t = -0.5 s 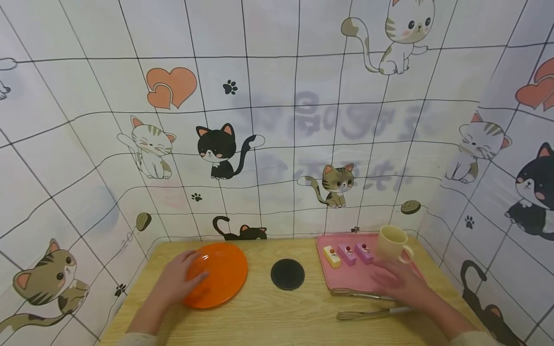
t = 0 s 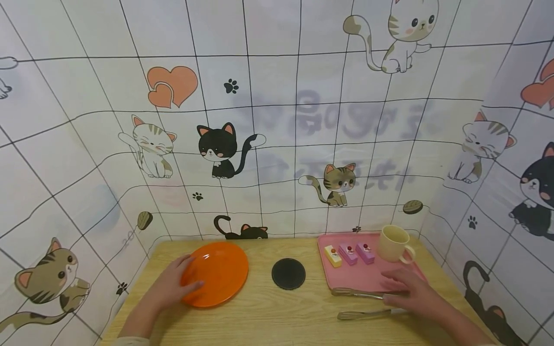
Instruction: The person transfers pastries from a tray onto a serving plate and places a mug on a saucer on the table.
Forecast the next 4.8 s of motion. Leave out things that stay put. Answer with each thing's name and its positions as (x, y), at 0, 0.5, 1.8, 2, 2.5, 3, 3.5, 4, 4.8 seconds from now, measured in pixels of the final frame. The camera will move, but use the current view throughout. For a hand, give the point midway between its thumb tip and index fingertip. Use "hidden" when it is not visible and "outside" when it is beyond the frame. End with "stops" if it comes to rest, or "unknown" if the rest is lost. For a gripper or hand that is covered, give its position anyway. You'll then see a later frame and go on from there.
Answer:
metal tongs: (378, 305) (378, 305) (379, 305) (379, 305) (379, 304) (377, 304) (373, 292) (371, 282) (369, 274)
left hand: (203, 270) (200, 276) (198, 284) (198, 284) unknown
right hand: (385, 287) (392, 295) (398, 307) (399, 308) (400, 308) (401, 310) (397, 304) (394, 298) (392, 295)

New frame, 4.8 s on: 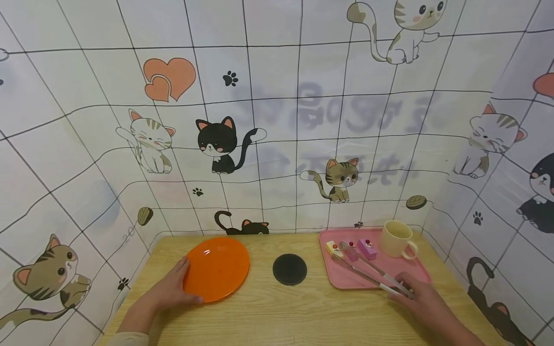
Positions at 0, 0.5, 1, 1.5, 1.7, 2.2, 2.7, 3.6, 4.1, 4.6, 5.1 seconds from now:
metal tongs: (371, 271) (368, 269) (365, 268) (364, 268) (364, 267) (358, 263) (345, 260) (318, 258) (306, 255) (296, 253) (285, 251)
yellow cake slice: (334, 250) (334, 250) (334, 250) (334, 249) (333, 249) (327, 242) (313, 241) (286, 243) (274, 243) (264, 240) (254, 242)
right hand: (394, 291) (390, 290) (387, 288) (389, 287) (388, 286) (383, 280) (369, 279) (345, 274) (333, 270) (320, 265) (309, 264)

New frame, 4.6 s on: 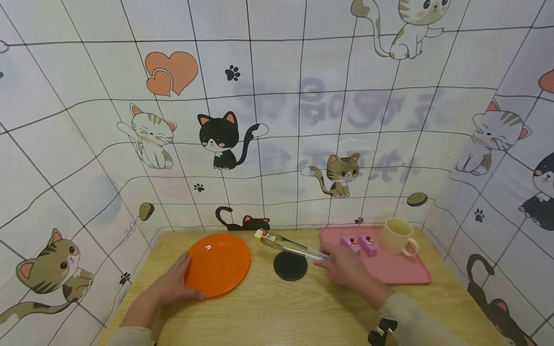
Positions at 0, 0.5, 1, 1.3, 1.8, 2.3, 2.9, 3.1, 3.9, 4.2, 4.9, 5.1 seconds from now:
metal tongs: (297, 249) (286, 248) (275, 248) (268, 248) (258, 249) (254, 249) (249, 249) (249, 250) (248, 250) (249, 248) (257, 247) (260, 249)
yellow cake slice: (265, 236) (255, 238) (243, 240) (236, 241) (228, 245) (223, 246) stops
right hand: (321, 262) (310, 261) (298, 260) (291, 259) (283, 259) (277, 259) (272, 259) (271, 259) (269, 259) (271, 258) (278, 259) (282, 261)

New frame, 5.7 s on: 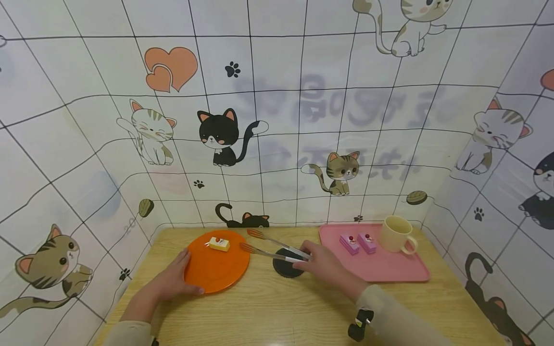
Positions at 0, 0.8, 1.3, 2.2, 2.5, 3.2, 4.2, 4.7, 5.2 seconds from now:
metal tongs: (277, 249) (304, 249) (320, 249) (353, 250) (361, 251) (373, 257) (375, 262) stops
right hand: (299, 261) (327, 262) (340, 262) (374, 269) (382, 270) (393, 274) (394, 280) stops

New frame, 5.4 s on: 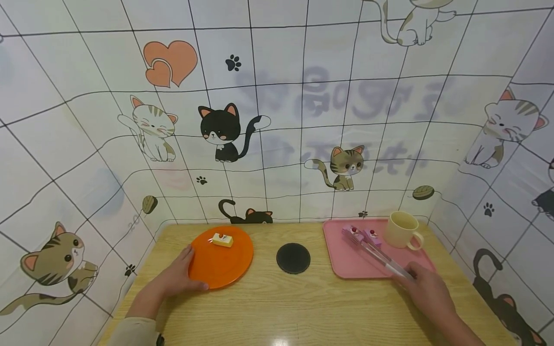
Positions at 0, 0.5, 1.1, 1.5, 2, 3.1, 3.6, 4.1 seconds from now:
metal tongs: (380, 256) (374, 255) (359, 254) (348, 252) (339, 253) (318, 254) (306, 254) (293, 253)
pink cake slice: (352, 234) (345, 233) (331, 232) (320, 233) (309, 233) (288, 239) (275, 239) (262, 241)
right hand: (402, 277) (395, 276) (380, 271) (370, 270) (360, 269) (341, 269) (328, 267) (315, 267)

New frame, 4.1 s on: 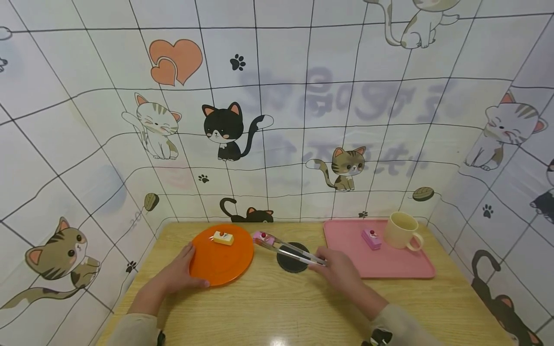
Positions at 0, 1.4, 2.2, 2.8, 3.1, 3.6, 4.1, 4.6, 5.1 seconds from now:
metal tongs: (293, 252) (267, 254) (254, 255) (245, 253) stops
pink cake slice: (263, 239) (238, 246) (223, 248) (215, 247) (214, 247) stops
right hand: (316, 266) (290, 266) (275, 265) (264, 263) (261, 263) stops

